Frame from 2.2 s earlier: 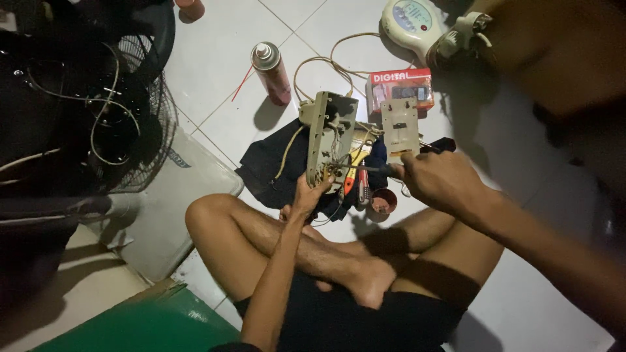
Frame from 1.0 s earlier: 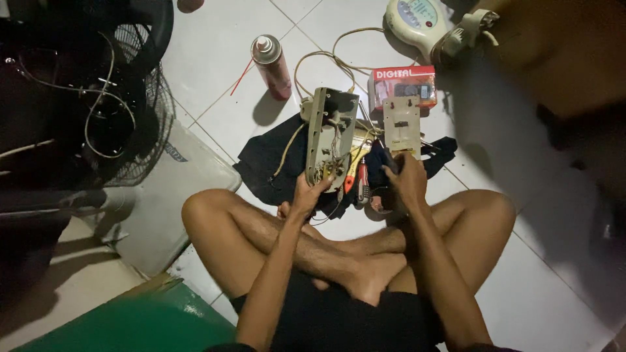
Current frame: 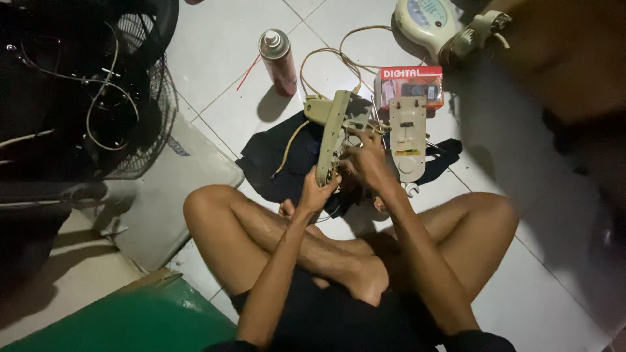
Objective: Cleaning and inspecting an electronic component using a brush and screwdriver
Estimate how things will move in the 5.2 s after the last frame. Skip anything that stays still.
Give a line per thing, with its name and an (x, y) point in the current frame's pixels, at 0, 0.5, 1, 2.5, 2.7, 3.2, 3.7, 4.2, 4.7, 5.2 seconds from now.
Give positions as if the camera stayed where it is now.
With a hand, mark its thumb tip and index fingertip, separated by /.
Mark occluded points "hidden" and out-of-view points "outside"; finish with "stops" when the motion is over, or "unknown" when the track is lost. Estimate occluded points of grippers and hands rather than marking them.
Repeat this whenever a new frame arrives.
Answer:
left hand: (343, 182)/(332, 175) (339, 182)/(331, 171) (340, 183)/(332, 171) (319, 166)/(327, 165) (320, 169)/(326, 168) (317, 164)/(322, 161) (310, 170)/(325, 161) (313, 158)/(328, 157) (304, 161)/(325, 149) (304, 153)/(327, 143)
right hand: (344, 163)/(344, 157) (363, 210)/(370, 202) (375, 201)/(381, 192) (340, 179)/(333, 159) (337, 178)/(332, 157) (341, 178)/(336, 157) (343, 178)/(347, 164) (316, 210)/(323, 203) (320, 226)/(319, 224) (334, 229)/(328, 224)

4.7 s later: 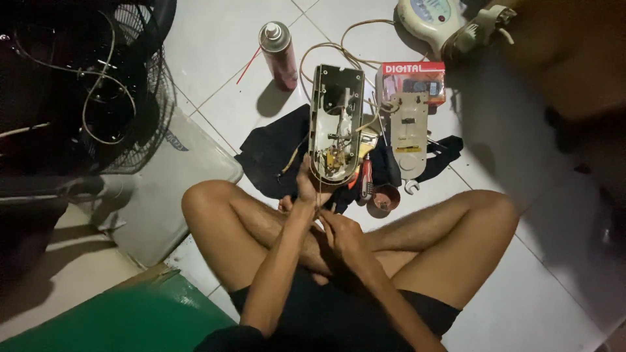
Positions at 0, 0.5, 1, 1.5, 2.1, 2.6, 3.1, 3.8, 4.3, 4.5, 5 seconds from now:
beige plastic fan base housing with wiring: (336, 123) (336, 118) (346, 123) (346, 124) (350, 122) (350, 126) (351, 129) (351, 130) (350, 131) stops
left hand: (306, 155)/(326, 143) (305, 148)/(328, 138) (314, 156)/(333, 147) (325, 161)/(340, 156) (333, 159)/(343, 154) (326, 156)/(331, 148) (323, 156)/(330, 151) (325, 156)/(332, 153) (324, 157)/(332, 153) (322, 157)/(330, 152) (308, 150)/(333, 149)
right hand: (321, 220)/(320, 219) (335, 224)/(329, 219) (348, 174)/(355, 162) (339, 167)/(354, 145) (344, 161)/(357, 148) (349, 164)/(352, 149) (341, 174)/(348, 150) (340, 172)/(347, 153) (341, 171)/(348, 153) (339, 169)/(346, 154) (336, 177)/(338, 151)

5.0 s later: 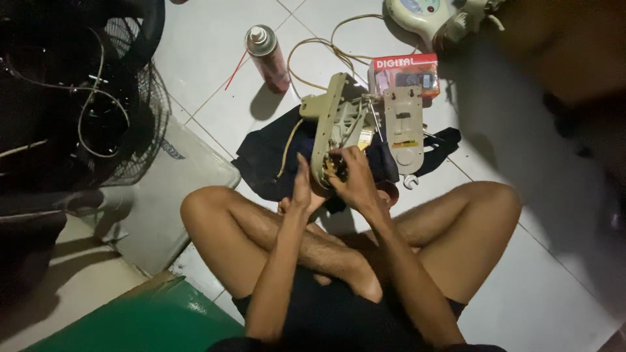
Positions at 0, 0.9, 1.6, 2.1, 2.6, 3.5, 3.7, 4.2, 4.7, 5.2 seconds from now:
beige plastic fan base housing with wiring: (339, 128) (328, 134) (334, 137) (337, 134) (338, 133) (344, 131) (345, 132) (341, 135) stops
left hand: (302, 154)/(328, 150) (293, 191)/(298, 194) (320, 181)/(335, 174) (326, 178)/(335, 171) (320, 166)/(336, 161) (321, 164)/(341, 161) (323, 164)/(340, 162) (316, 162)/(333, 162) (312, 164)/(329, 162) (311, 166)/(331, 162)
right hand: (332, 179)/(332, 153) (331, 195)/(343, 166) (332, 195)/(348, 169) (331, 186)/(348, 168) (343, 166)/(348, 162) (343, 188)/(346, 162) (339, 189)/(342, 160) (334, 189)/(334, 160) (333, 188)/(334, 160) (334, 193)/(335, 160)

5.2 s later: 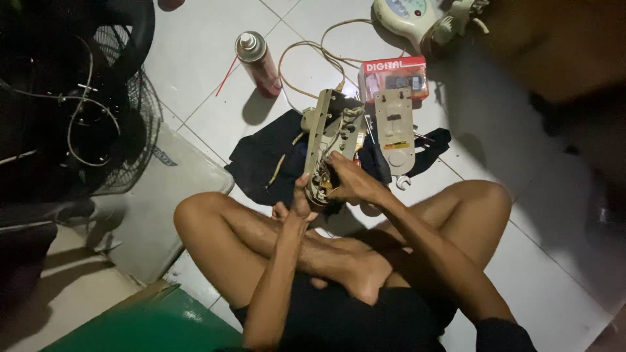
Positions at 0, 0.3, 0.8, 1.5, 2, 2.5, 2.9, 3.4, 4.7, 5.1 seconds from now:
beige plastic fan base housing with wiring: (333, 143) (332, 143) (335, 139) (340, 130) (344, 141) (337, 141) (335, 139) (333, 140) (333, 152) (333, 149)
left hand: (304, 173)/(324, 168) (303, 172)/(322, 165) (308, 162)/(330, 158) (308, 144)/(337, 143) (309, 153)/(341, 153) (301, 158)/(333, 156) (314, 168)/(332, 162) (334, 174)/(328, 159) (319, 177)/(325, 185) (316, 174)/(326, 182)
right hand: (328, 199)/(328, 165) (332, 201)/(325, 166) (338, 188)/(330, 148) (349, 168)/(335, 149) (350, 169)/(342, 163) (350, 173)/(342, 162) (341, 187)/(339, 158) (338, 186)/(340, 167) (340, 192)/(338, 179) (340, 189)/(338, 176)

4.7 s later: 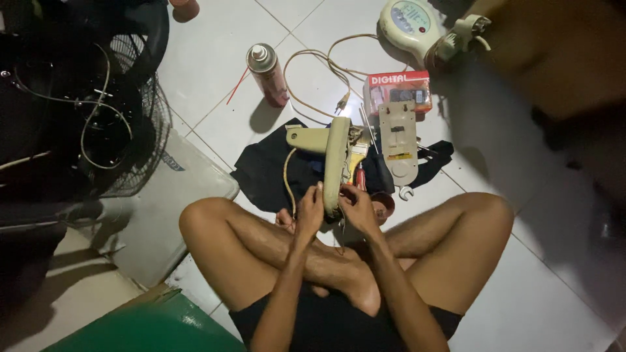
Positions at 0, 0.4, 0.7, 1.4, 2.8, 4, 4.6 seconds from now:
beige plastic fan base housing with wiring: (335, 161) (334, 158) (334, 159) (337, 159) (319, 141) (318, 152) (322, 151)
left hand: (319, 185)/(325, 193) (317, 182)/(327, 190) (318, 181)/(325, 198) (316, 177)/(317, 189) (299, 163)/(320, 154) (292, 169)/(314, 159) (298, 171)/(321, 163)
right hand: (340, 201)/(339, 188) (340, 198)/(339, 185) (340, 197)/(340, 184) (343, 198)/(340, 185) (493, 269)/(468, 279) (361, 164)/(357, 149) (348, 157)/(348, 148)

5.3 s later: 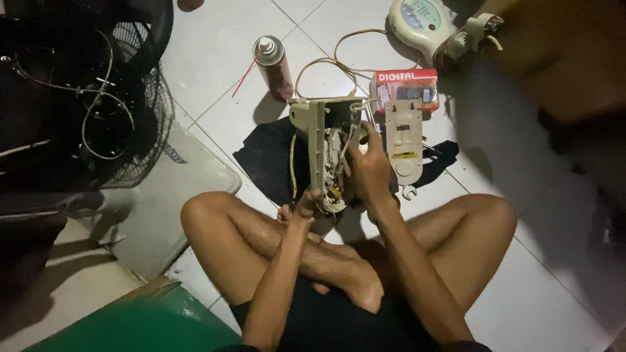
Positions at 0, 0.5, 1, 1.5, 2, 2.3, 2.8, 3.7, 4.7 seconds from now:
beige plastic fan base housing with wiring: (333, 154) (322, 149) (319, 151) (318, 153) (319, 149) (320, 148) (324, 150) (334, 150) (343, 151)
yellow paintbrush with orange handle tip: (361, 155) (361, 155) (361, 155) (361, 155) (361, 155) (361, 155) (361, 160) (407, 170) (397, 156)
left hand: (304, 184)/(329, 165) (280, 189)/(304, 173) (280, 189)/(306, 175) (304, 170)/(332, 157) (295, 170)/(321, 158) (296, 170)/(318, 161) (296, 172)/(318, 162) (312, 169)/(337, 163) (331, 170)/(344, 168)
right hand: (348, 146)/(350, 137) (348, 162)/(351, 151) (411, 197)/(410, 180) unknown

